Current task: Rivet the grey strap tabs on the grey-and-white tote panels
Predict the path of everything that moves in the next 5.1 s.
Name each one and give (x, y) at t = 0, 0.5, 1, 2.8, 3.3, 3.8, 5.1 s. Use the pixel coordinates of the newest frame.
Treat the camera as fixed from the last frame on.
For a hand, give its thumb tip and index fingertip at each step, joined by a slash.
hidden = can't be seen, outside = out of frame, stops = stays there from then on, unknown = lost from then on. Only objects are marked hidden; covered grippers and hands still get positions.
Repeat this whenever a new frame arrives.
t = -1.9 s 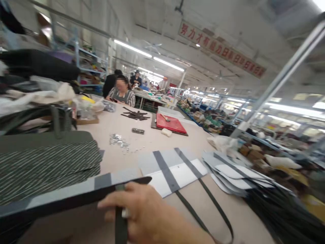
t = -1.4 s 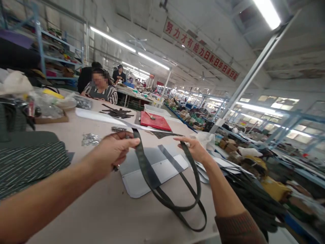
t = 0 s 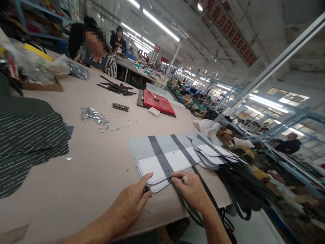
tote panel with strap: (28, 125) (28, 125) (28, 125) hidden hidden outside outside
white-handled awl: (185, 180) (140, 188) (69, 200) hidden hidden (153, 197) (79, 202)

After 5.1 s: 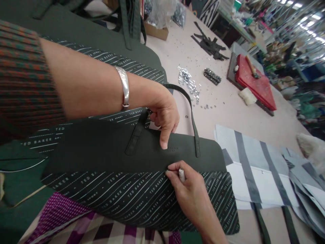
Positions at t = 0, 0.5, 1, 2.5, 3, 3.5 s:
tote panel with strap: (140, 175) (144, 180) (145, 181) hidden hidden (135, 137)
white-handled awl: (182, 175) (182, 174) (180, 174) (181, 134) hidden hidden
right hand: (169, 172)/(168, 174) (171, 171)/(173, 177) (170, 171)/(172, 176) (178, 132)/(175, 128) (173, 126)/(172, 125) unknown

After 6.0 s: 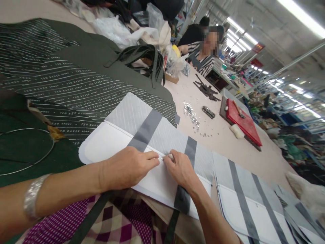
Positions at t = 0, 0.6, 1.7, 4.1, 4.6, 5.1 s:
tote panel with strap: (150, 150) (146, 148) (147, 150) (189, 169) (276, 196) (264, 207)
white-handled awl: (171, 157) (182, 160) (176, 159) outside outside outside
left hand: (146, 165)/(157, 163) (150, 165)/(163, 161) (153, 166)/(159, 163) unknown
right hand: (168, 157)/(170, 163) (209, 148)/(204, 153) (211, 149)/(201, 151) outside outside outside

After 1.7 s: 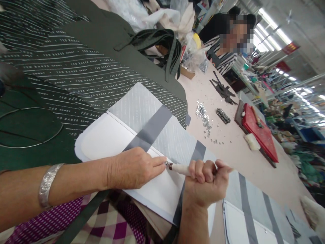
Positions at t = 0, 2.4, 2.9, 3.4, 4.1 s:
tote panel with strap: (150, 149) (200, 187) (299, 232) (278, 239) (278, 239)
white-handled awl: (184, 169) hidden hidden outside outside
handful of metal snap fasteners: hidden hidden hidden (184, 220) (181, 232)

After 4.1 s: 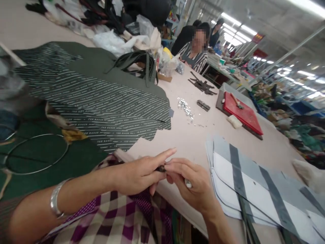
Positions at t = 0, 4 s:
white-handled awl: (188, 184) (165, 160)
handful of metal snap fasteners: (160, 168) (57, 183)
left hand: (166, 173)/(175, 148) (59, 187)/(77, 163)
right hand: (171, 172)/(161, 170) (164, 157)/(164, 153)

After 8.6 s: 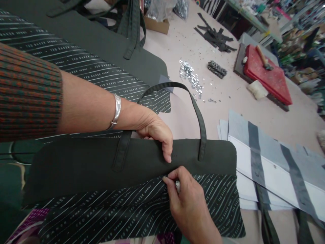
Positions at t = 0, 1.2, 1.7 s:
right hand: (170, 179)/(169, 185) (240, 115)/(244, 114) (235, 114)/(240, 111)

